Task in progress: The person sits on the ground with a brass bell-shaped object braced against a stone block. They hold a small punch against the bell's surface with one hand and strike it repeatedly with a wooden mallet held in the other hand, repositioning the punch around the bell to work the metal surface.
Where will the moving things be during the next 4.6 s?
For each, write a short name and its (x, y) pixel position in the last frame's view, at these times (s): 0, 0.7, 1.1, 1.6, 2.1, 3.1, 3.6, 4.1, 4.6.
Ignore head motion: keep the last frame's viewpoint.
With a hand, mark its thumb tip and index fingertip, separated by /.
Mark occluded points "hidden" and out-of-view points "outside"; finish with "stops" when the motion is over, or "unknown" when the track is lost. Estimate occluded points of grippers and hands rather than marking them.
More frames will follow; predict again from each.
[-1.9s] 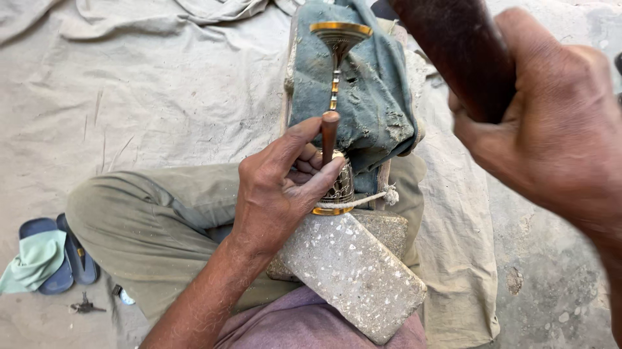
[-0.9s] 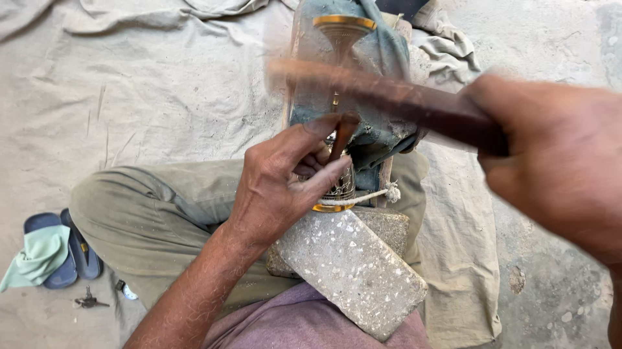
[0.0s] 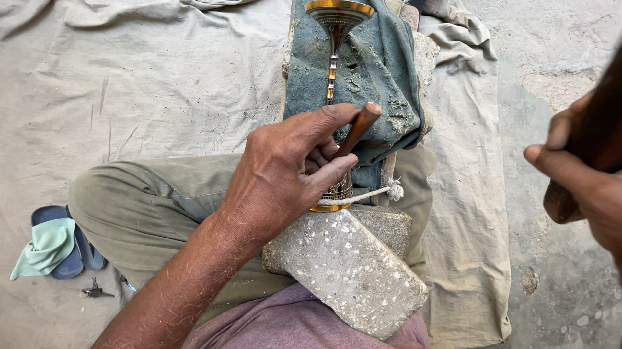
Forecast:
dark wooden mallet stick: (595, 136) (530, 108) (515, 148) (503, 96) (392, 113) (354, 60) (365, 95) (376, 123) (370, 97)
small brown punch: (357, 131) (358, 131) (295, 142) (281, 157) (289, 164) (294, 162) (301, 160) (305, 160) (309, 156)
left hand: (350, 167)/(354, 107) (359, 167)/(366, 102) (320, 169)/(296, 117) (314, 169)/(283, 141) (321, 173)/(290, 149) (324, 176)/(298, 145) (325, 177)/(302, 143) (328, 175)/(306, 134) (328, 176)/(311, 138)
right hand: (537, 147)/(569, 119) (493, 191)/(513, 171) (464, 205)/(479, 176) (501, 171)/(521, 133) (530, 161)/(510, 99) (495, 139)/(491, 80) (505, 150)/(494, 109) (489, 145)/(473, 104) (481, 141)/(484, 102)

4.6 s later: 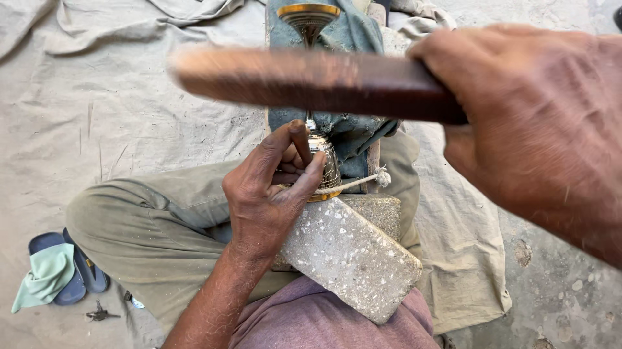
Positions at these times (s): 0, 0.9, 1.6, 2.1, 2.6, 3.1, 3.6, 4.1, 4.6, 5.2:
dark wooden mallet stick: (350, 84) (361, 80) (343, 84) (375, 75) (431, 56) (457, 13) (386, 22) outside (463, 17) (453, 32)
small brown punch: (302, 143) (307, 146) (280, 146) (286, 143) (309, 103) (322, 90) (331, 93) (335, 94) (337, 96) (341, 98)
left hand: (322, 160)/(303, 127) (319, 160)/(305, 123) (308, 156)/(287, 141) (312, 151)/(293, 143) (324, 135)/(305, 85) (336, 125)/(320, 73) (337, 126)/(325, 75) (339, 130)/(326, 77) (339, 132)/(334, 73) (338, 135)/(341, 79)
right hand: (449, 111)/(446, 77) (468, 123)/(462, 89) (418, 74)/(399, 61) (449, 81)/(453, 52) (423, 144)/(435, 125) (465, 86)/(472, 58) (451, 72)/(448, 42) (440, 77)/(446, 35) (463, 102)/(477, 71) (455, 112)/(468, 80)

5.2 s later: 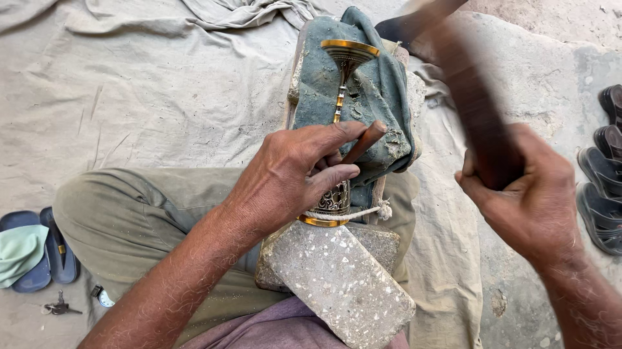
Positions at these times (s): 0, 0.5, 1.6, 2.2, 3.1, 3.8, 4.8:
dark wooden mallet stick: (471, 102) (533, 96) (500, 103) (549, 187) (551, 149) (566, 73) (453, 175)
small brown punch: (363, 144) (366, 145) (371, 150) (374, 142) (367, 134) (322, 144) (261, 180)
left hand: (353, 178)/(365, 128) (356, 178)/(367, 129) (358, 181)/(380, 133) (361, 174)/(382, 130) (356, 169)/(361, 132) (332, 176)/(321, 128) (290, 189)/(274, 165)
right hand: (463, 174)/(480, 148) (471, 166)/(490, 147) (470, 174)/(491, 154) (482, 194)/(510, 174) (502, 156)/(524, 129) (507, 126)/(510, 111) (416, 212)/(423, 201)

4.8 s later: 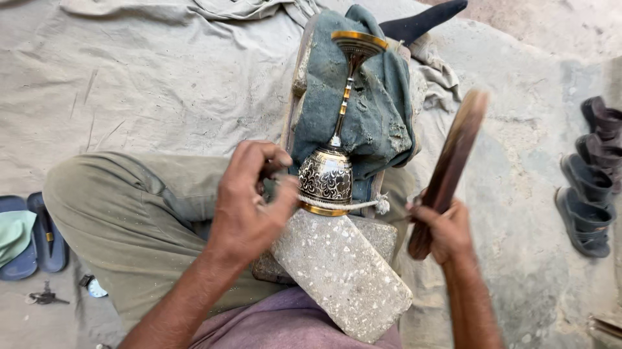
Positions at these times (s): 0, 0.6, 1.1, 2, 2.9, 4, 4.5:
dark wooden mallet stick: (449, 173) (409, 197) (408, 195) (406, 196) (517, 161) (531, 101) (457, 77)
small brown punch: (271, 167) hidden hidden (238, 142) (366, 128) (369, 125) (367, 123)
left hand: (299, 177)/(284, 152) (325, 225)/(309, 153) (316, 223)/(306, 153) (250, 167)/(254, 147) (360, 158)/(365, 113) (357, 160)/(367, 106) (357, 158)/(368, 106)
right hand: (412, 207)/(420, 196) (382, 231)/(387, 221) (380, 230)/(385, 220) (380, 229)/(386, 216) (460, 186)/(477, 165) (477, 129)/(498, 97) (457, 139)/(465, 108)

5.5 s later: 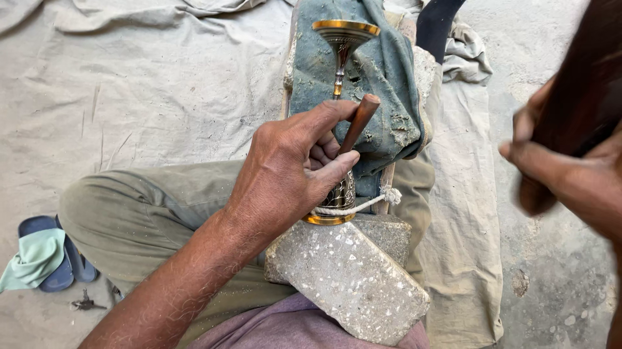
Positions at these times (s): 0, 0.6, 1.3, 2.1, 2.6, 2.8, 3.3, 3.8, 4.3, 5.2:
dark wooden mallet stick: (575, 102) (549, 164) (509, 168) (561, 175) (521, 137) (484, 155) (600, 132) (571, 165) (576, 161) (508, 164)
small brown punch: (358, 124) (388, 141) (399, 159) (400, 153) (395, 146) (394, 147) (390, 147) (386, 143) (382, 142) (356, 125)
left hand: (352, 161)/(356, 109) (372, 176)/(392, 124) (373, 178)/(402, 146) (375, 177)/(403, 136) (374, 178)/(404, 130) (372, 179)/(402, 127) (372, 180)/(397, 132) (367, 177)/(390, 125) (361, 175)/(385, 125) (350, 168)/(354, 111)
right hand: (505, 142)/(527, 111) (474, 206)/(496, 178) (465, 228)/(473, 213) (494, 203)/(518, 181) (479, 196)/(496, 175) (476, 206)/(483, 184) (486, 201)/(503, 181) (498, 197)/(518, 173) (504, 191)/(525, 164) (452, 208)/(467, 182)

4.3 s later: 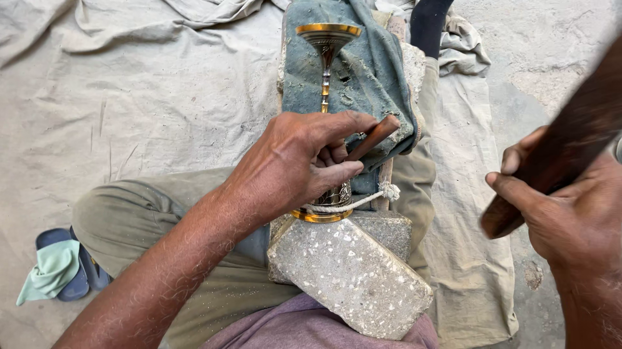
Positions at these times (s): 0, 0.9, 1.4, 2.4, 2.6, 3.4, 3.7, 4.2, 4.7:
dark wooden mallet stick: (564, 145) (501, 152) (559, 143) (477, 143) (561, 165) (556, 125) (541, 92) (545, 159) (570, 140)
small brown punch: (371, 139) (344, 124) (354, 130) (365, 138) (366, 138) (349, 123) (357, 130) (354, 126) (371, 133)
left hand: (355, 171)/(374, 123) (341, 165)/(340, 111) (350, 169)/(355, 123) (352, 172)/(365, 127) (348, 170)/(363, 129) (347, 165)/(352, 115) (350, 167)/(360, 122) (351, 166)/(350, 125) (356, 169)/(369, 118)
right hand: (496, 179)/(515, 151) (449, 200)/(463, 173) (488, 188)/(514, 158) (484, 191)/(507, 181) (497, 181)/(516, 175) (496, 157)/(519, 138) (498, 149)/(506, 124) (497, 166)/(520, 132) (496, 150)/(526, 125)

